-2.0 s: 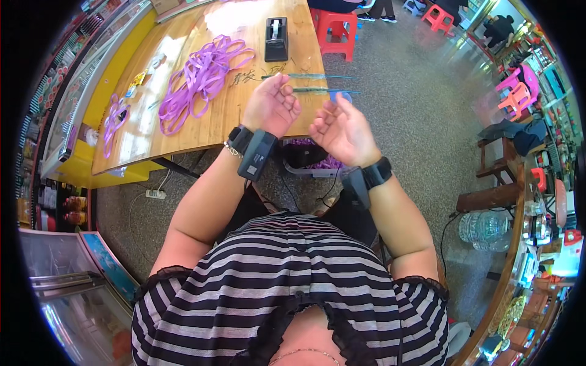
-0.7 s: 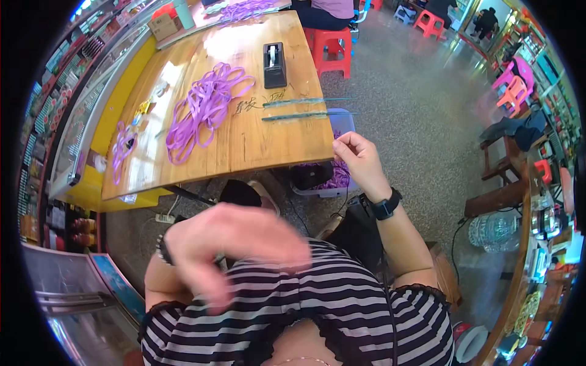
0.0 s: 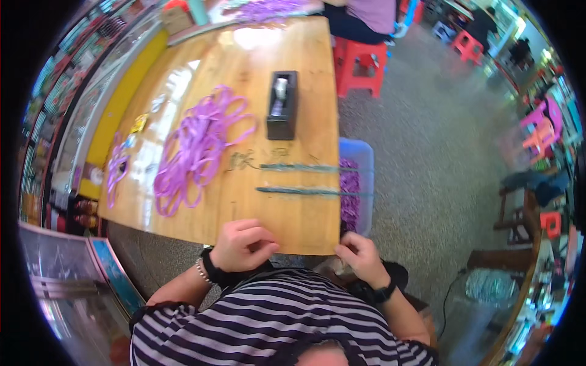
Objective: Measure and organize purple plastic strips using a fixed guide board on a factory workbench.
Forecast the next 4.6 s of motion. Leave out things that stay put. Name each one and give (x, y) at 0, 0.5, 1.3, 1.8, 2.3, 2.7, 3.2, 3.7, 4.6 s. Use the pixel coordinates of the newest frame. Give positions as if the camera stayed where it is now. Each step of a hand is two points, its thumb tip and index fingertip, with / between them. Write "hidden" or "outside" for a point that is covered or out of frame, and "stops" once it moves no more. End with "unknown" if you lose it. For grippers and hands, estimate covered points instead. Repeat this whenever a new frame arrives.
left hand: (273, 241)/(269, 239) (272, 233)/(269, 233) (269, 235)/(267, 235) (266, 238)/(265, 238) (264, 228)/(260, 231) (267, 231)/(262, 233) (277, 237)/(273, 237) (265, 232)/(262, 231) (252, 189)/(256, 178)
right hand: (335, 249)/(340, 251) (382, 273)/(399, 260) (387, 262)/(388, 250) (453, 273)/(444, 263) (510, 264)/(504, 254) (470, 256)/(469, 251) (398, 271)/(397, 270) (370, 252)/(368, 248) (335, 155)/(334, 152)

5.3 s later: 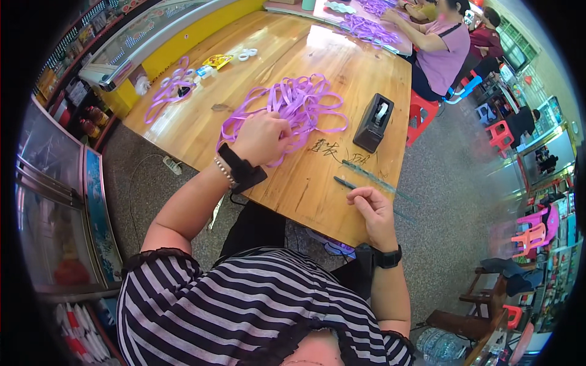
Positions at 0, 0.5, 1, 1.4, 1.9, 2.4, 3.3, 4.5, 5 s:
purple plastic strip loop: hidden (279, 81) (364, 182) (368, 191) (458, 227) (432, 259) (417, 228) (395, 207) (384, 224)
left hand: (287, 142)/(285, 134) (287, 32)/(297, 35) (353, 183)/(361, 180) (267, 147)/(276, 127) (293, 136)/(309, 91) (396, 275)/(396, 281) (413, 235)/(424, 232) (388, 220)/(393, 228) (385, 245)/(384, 254)
right hand: (356, 199)/(352, 197) (373, 204)/(368, 200) (365, 172)/(367, 153) (415, 178)/(386, 185) (513, 243)/(481, 240) (490, 254)/(477, 254) (423, 232)/(421, 223) (413, 191)/(408, 184) (385, 209)/(379, 203)

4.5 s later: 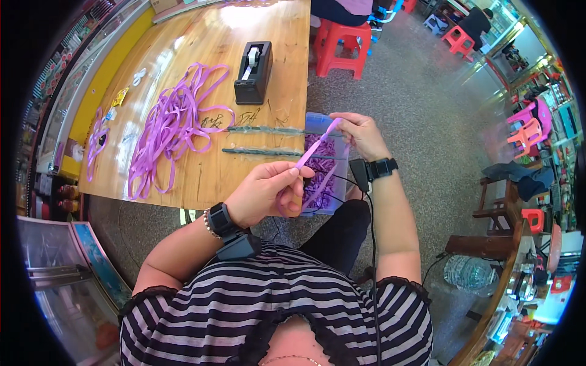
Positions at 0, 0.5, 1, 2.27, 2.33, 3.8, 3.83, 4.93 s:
purple plastic strip loop: (314, 149) (309, 173) (316, 191) (311, 209) (314, 207) (314, 212) (314, 211) (311, 216)
left hand: (296, 169)/(311, 176) (307, 199)/(315, 209) (316, 229)/(320, 237) (309, 288)/(310, 283) (309, 288)/(311, 283) (296, 292)/(305, 284) (296, 292)/(305, 283) (291, 297)/(304, 285)
right hand: (338, 122)/(330, 117) (311, 154)/(305, 151) (316, 168)/(305, 168) (307, 171)/(303, 171) (309, 169)/(305, 169) (317, 161)/(319, 163) (317, 161)/(321, 161) (321, 171)/(321, 165)

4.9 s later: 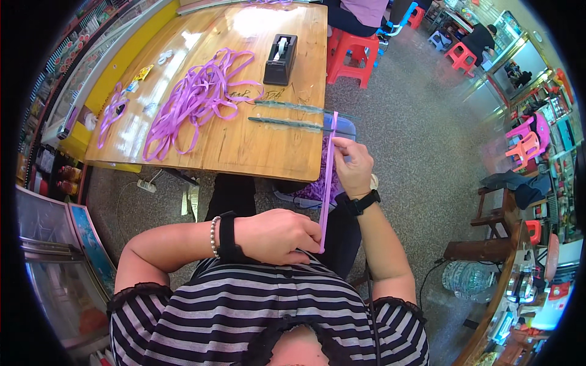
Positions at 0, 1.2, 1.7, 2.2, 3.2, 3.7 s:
purple plastic strip loop: (328, 183) (352, 80) (356, 101) (336, 171) (331, 188) (329, 188)
left hand: (306, 263)/(319, 252) (365, 39)/(373, 40) (364, 72)/(379, 67) (310, 244)/(345, 227) (294, 278)/(330, 254) (289, 284)/(328, 250)
right hand: (337, 147)/(337, 141) (339, 131)/(343, 128) (337, 144)/(337, 141) (338, 151)/(335, 146) (337, 178)/(336, 169) (329, 223)/(328, 213)

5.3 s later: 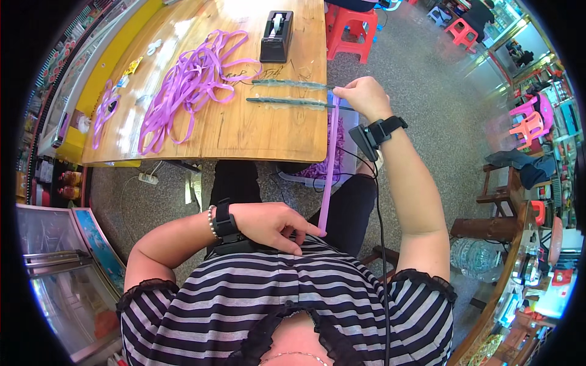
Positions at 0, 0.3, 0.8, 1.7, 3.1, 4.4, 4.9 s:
purple plastic strip loop: (331, 163) (330, 163) (341, 161) (371, 163) (338, 163) stops
left hand: (298, 254)/(325, 234) (297, 254)/(324, 235) (319, 252)/(344, 237) (336, 253)/(362, 235) (292, 250)/(319, 234) (299, 249)/(330, 230) (299, 252)/(327, 221)
right hand: (338, 93)/(345, 96) (342, 102)/(348, 107) (345, 130)/(341, 132) (366, 116)/(360, 117) (356, 109)/(351, 106) (339, 197)/(333, 197) (328, 229)/(322, 227)

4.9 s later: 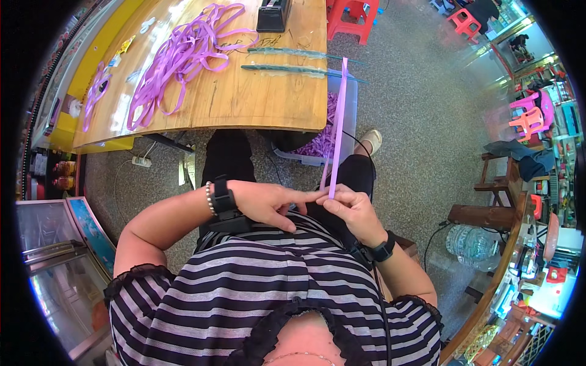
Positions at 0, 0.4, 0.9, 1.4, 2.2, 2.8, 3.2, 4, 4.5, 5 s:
purple plastic strip loop: (339, 130) (334, 130) (333, 128) (336, 134) (340, 133) (337, 128) (332, 131) (331, 132) (330, 133) (337, 142)
left hand: (295, 230)/(325, 196) (319, 112)/(345, 98) (335, 83)/(342, 81) (322, 117)/(330, 111) (324, 136)/(333, 127) (304, 202)/(308, 195) (297, 214)/(316, 205) (287, 216)/(314, 204) (306, 147)/(307, 147) (332, 71)/(340, 70)
right hand: (326, 204)/(319, 203) (319, 203)/(311, 202) (317, 205)/(311, 202) (324, 213)/(321, 205) (331, 209)/(324, 198) (328, 206)/(321, 191) (322, 196)/(317, 188) (321, 207)/(314, 197) (322, 211)/(314, 204) (332, 220)/(326, 216)

